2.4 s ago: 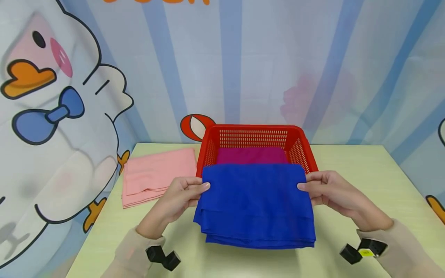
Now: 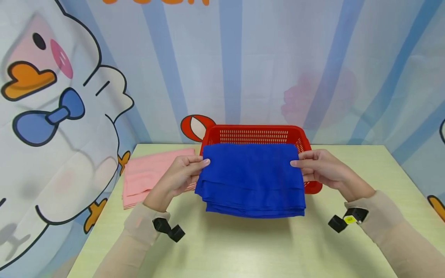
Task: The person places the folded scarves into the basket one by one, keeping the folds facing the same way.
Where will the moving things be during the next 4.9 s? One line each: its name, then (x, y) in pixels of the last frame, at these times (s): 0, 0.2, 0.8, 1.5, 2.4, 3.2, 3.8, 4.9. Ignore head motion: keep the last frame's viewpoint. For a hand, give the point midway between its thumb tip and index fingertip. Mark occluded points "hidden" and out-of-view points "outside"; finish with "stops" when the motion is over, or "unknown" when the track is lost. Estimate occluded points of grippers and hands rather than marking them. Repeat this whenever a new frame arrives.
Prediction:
folded blue scarf: (251, 180) (251, 178) (250, 172) (251, 167) (251, 163) (251, 159) stops
left hand: (211, 160) (211, 159) (211, 154) (212, 149) (215, 145) stops
right hand: (288, 161) (287, 160) (289, 155) (287, 150) (286, 146) (283, 143) (281, 142) (278, 143)

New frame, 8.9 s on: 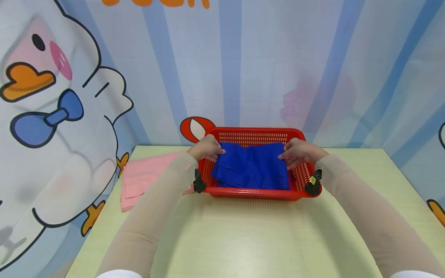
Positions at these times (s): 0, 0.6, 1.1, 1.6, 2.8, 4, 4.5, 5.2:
left hand: (223, 151) (222, 153) (220, 153) (220, 149) (210, 140) (192, 148) (192, 164) (189, 178)
right hand: (278, 154) (278, 156) (277, 159) (279, 157) (293, 145) (301, 148) stops

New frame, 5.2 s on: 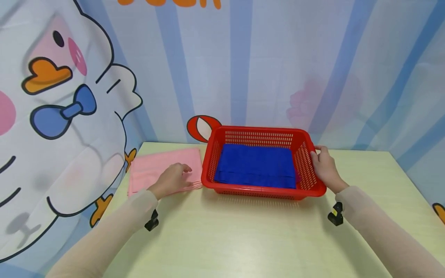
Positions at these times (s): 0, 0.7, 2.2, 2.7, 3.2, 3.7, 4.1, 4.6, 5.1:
folded pink scarf: (162, 170) (166, 168) (165, 168) (165, 169) (166, 171) (165, 175) (165, 178) (164, 182) (163, 188)
left hand: (194, 175) (186, 182) (180, 179) (179, 180) (177, 182) (176, 185) (175, 189) (174, 192) (173, 196)

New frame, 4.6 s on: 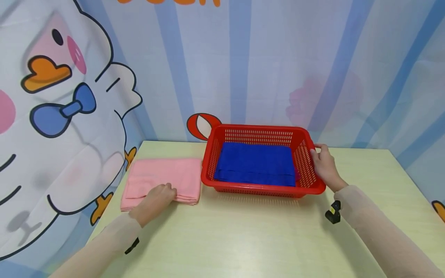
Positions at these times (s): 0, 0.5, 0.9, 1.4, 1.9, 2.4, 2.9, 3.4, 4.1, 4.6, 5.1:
folded pink scarf: (163, 180) (162, 185) (162, 188) (162, 193) (162, 197) (163, 201) (164, 205) (166, 209) (168, 212) (170, 215) (171, 218)
left hand: (174, 191) (173, 195) (172, 199) (172, 204) (172, 208) (173, 213) (174, 217) (176, 220) (177, 224) (179, 227) (182, 232)

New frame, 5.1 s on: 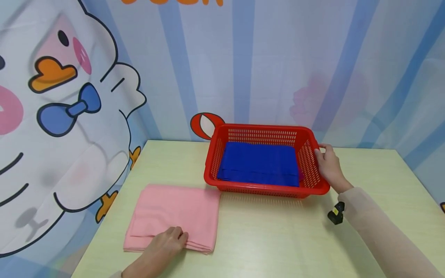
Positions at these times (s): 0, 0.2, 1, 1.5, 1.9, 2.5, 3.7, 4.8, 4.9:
folded pink scarf: (175, 217) (175, 219) (179, 224) (182, 225) (185, 227) (195, 229) (211, 230) (228, 231) (229, 231)
left hand: (185, 231) (185, 233) (191, 238) (194, 238) (198, 238) (207, 241) (222, 243) (236, 247) (237, 247)

